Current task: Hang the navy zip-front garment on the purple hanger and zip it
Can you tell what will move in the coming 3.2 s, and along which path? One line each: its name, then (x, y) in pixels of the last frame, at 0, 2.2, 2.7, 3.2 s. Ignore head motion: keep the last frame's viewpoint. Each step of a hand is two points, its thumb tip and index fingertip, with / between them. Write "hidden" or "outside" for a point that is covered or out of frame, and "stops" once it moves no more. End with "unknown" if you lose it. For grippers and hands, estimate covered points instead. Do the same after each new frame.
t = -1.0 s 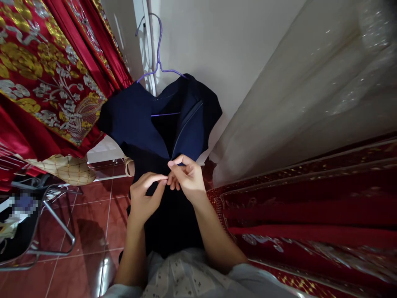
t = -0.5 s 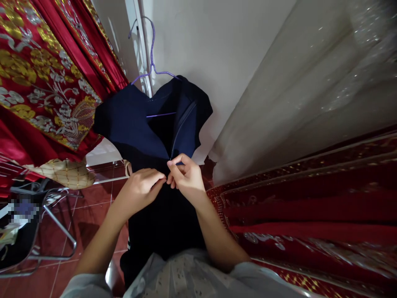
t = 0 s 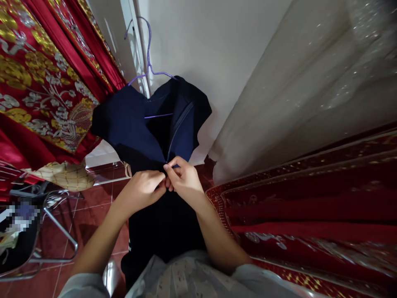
navy zip-front garment: (156, 159) (159, 171) (157, 179) (161, 177)
left hand: (164, 184)/(164, 189) (135, 145)/(137, 148) (157, 147)/(162, 152) (152, 179)/(144, 183)
right hand: (162, 165)/(167, 170) (166, 135)/(170, 139) (167, 128)/(161, 135) (153, 100)/(154, 112)

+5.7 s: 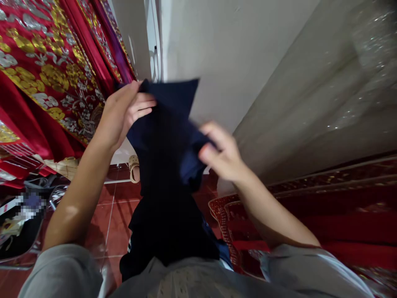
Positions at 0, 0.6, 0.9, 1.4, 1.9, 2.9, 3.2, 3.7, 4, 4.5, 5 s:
navy zip-front garment: (166, 153) (144, 175) (147, 171) (156, 145) (172, 156) (171, 162) stops
purple hanger: (148, 105) (123, 128) (124, 114) (155, 54) (158, 87) stops
left hand: (137, 90)/(151, 89) (123, 130)/(124, 138) (122, 113)/(121, 118) (152, 140)/(158, 120) (173, 169)/(169, 166) (171, 182)/(173, 184) (171, 181)/(172, 183) (175, 181)/(177, 183) (174, 180)/(172, 184) (171, 180)/(173, 184) (174, 179)/(175, 182)
right hand: (205, 148)/(198, 146) (182, 137)/(180, 128) (195, 108)/(195, 124) (222, 74)/(211, 85) (238, 106)/(244, 99) (176, 180)/(189, 170) (176, 181)/(188, 172) (179, 180)/(190, 177) stops

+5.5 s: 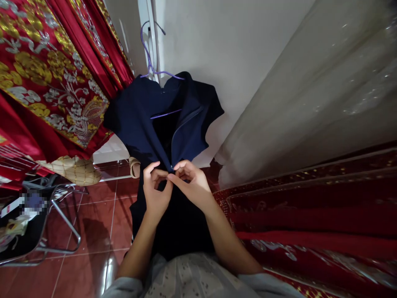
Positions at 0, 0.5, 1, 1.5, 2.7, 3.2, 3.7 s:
navy zip-front garment: (166, 157) (162, 158) (160, 149) (163, 155) (160, 172) (172, 193) (163, 175)
left hand: (173, 177)/(160, 164) (165, 182)/(156, 176) (182, 172)/(177, 165) (169, 86)/(162, 87) (152, 134)/(155, 136) unknown
right hand: (168, 177)/(173, 171) (168, 165)/(167, 169) (161, 72)/(161, 78) (176, 83)/(171, 85) (148, 164)/(140, 150) (191, 204)/(165, 180) (167, 123)/(174, 126)

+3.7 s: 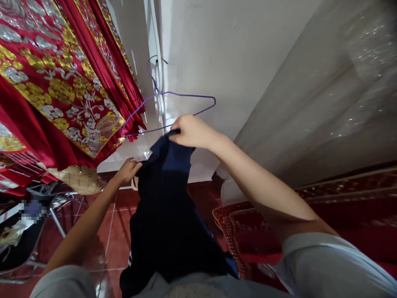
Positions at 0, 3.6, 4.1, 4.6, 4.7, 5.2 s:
navy zip-front garment: (166, 186) (139, 203) (153, 158) (166, 172) (164, 172) (166, 175)
purple hanger: (159, 98) (136, 146) (178, 65) (169, 91) stops
left hand: (142, 163)/(140, 172) (162, 136)/(161, 131) (124, 147)/(139, 146) (151, 180)/(147, 175) (154, 182)/(151, 177) (152, 182)/(148, 179)
right hand: (171, 138)/(178, 141) (159, 172)/(159, 130) (186, 119)/(195, 82) (184, 141)/(208, 108) (179, 154)/(198, 132) (186, 184)/(187, 186)

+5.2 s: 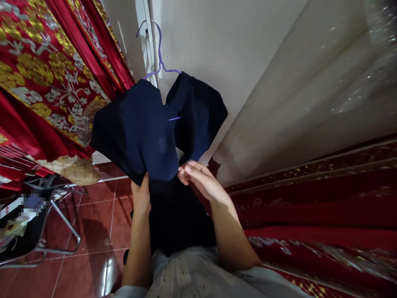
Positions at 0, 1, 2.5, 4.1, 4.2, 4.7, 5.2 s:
navy zip-front garment: (161, 161) (156, 161) (169, 154) (163, 156) (164, 159) (162, 178) (169, 177)
right hand: (181, 170)/(182, 172) (173, 174)/(176, 180) (162, 93)/(170, 106) (163, 148)/(169, 155) (164, 154)/(170, 159) (164, 156)/(158, 144) (180, 137)/(174, 123)

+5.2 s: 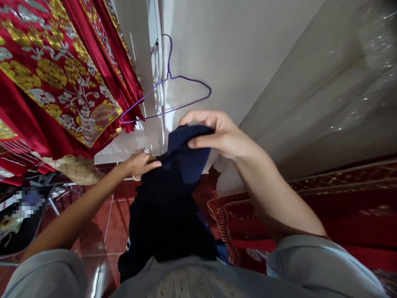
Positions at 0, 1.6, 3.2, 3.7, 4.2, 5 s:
navy zip-front garment: (171, 182) (178, 151) (146, 169) (160, 146) (170, 151) (166, 162)
purple hanger: (169, 83) (169, 83) (114, 122) (161, 60) (165, 76) (160, 84)
left hand: (159, 161)/(152, 166) (141, 88)/(137, 93) (111, 133)/(108, 128) (151, 149)/(162, 131) (162, 154)/(160, 145) (177, 180)/(170, 179)

